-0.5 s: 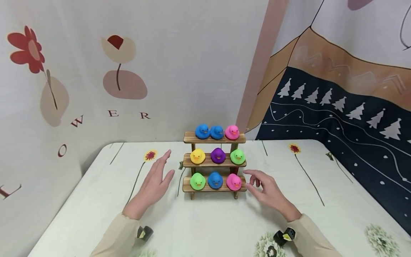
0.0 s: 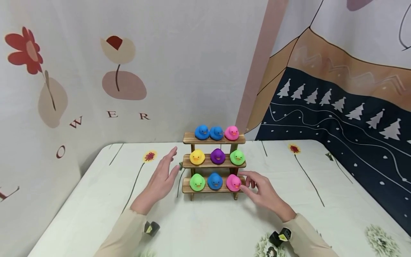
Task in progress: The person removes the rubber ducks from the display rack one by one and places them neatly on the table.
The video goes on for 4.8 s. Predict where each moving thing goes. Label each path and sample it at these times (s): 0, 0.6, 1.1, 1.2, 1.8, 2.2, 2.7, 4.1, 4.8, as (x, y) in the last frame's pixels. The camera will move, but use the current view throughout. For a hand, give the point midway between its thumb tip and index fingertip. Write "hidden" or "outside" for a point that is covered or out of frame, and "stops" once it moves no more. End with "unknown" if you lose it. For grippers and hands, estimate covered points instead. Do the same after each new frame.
pink rubber duck: (233, 183) (233, 183) (233, 183) (233, 183) (234, 182) (234, 182) (238, 181) (244, 179) (249, 174)
left hand: (172, 157) (178, 151) stops
right hand: (234, 182) (233, 181) (231, 182) (231, 182) (231, 183) (230, 182) (233, 182) (240, 180) (244, 174)

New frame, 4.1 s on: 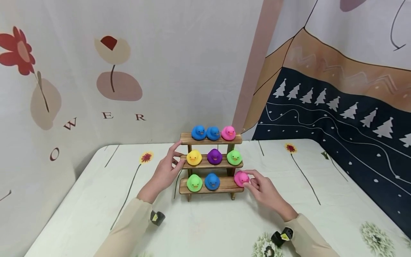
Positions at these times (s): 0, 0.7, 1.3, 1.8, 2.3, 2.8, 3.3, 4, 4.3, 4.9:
pink rubber duck: (241, 179) (246, 174) (251, 170) (253, 166) (253, 163) (251, 159) stops
right hand: (237, 180) (241, 174) (247, 170) (249, 165) (249, 160) (248, 157) (247, 158) (250, 155) (249, 154) (243, 153)

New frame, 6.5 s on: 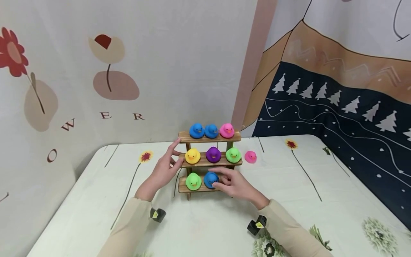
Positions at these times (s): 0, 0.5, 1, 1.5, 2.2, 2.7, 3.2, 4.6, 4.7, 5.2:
blue rubber duck: (211, 180) (211, 180) (211, 181) (212, 182) (214, 182) (217, 182) (222, 181) (241, 179) (243, 178) (249, 172)
right hand: (205, 179) (205, 179) (204, 179) (205, 180) (206, 180) (210, 180) (216, 180) (236, 178) (237, 178) (245, 171)

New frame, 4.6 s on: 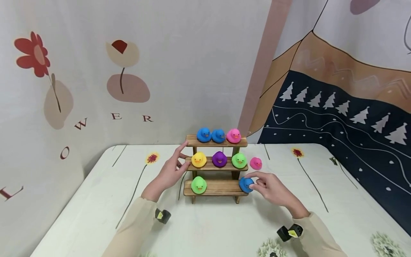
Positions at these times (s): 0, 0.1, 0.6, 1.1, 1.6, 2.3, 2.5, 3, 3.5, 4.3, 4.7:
blue rubber duck: (247, 184) (248, 183) (255, 177) (264, 169) (265, 168) (268, 168) (268, 168) (268, 165) stops
right hand: (241, 183) (242, 182) (250, 176) (259, 168) (261, 166) (264, 166) (265, 165) (265, 162) stops

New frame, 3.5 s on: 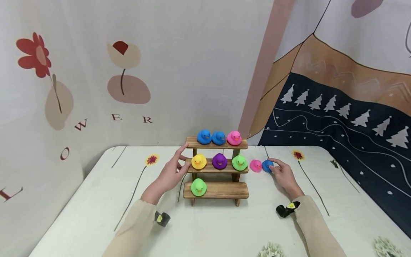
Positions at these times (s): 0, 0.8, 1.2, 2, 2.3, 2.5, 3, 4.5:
right hand: (265, 163) (266, 161) (265, 162) (258, 160) (255, 158) (252, 157) (244, 159) (211, 180)

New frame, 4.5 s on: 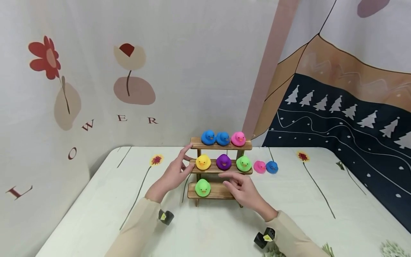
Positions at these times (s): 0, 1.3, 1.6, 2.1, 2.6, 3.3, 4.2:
green rubber duck: (203, 188) (203, 188) (203, 188) (203, 188) (205, 189) (208, 189) (215, 188)
right hand: (216, 180) (199, 185) (198, 186) (197, 187) (200, 187) (202, 187) (210, 188)

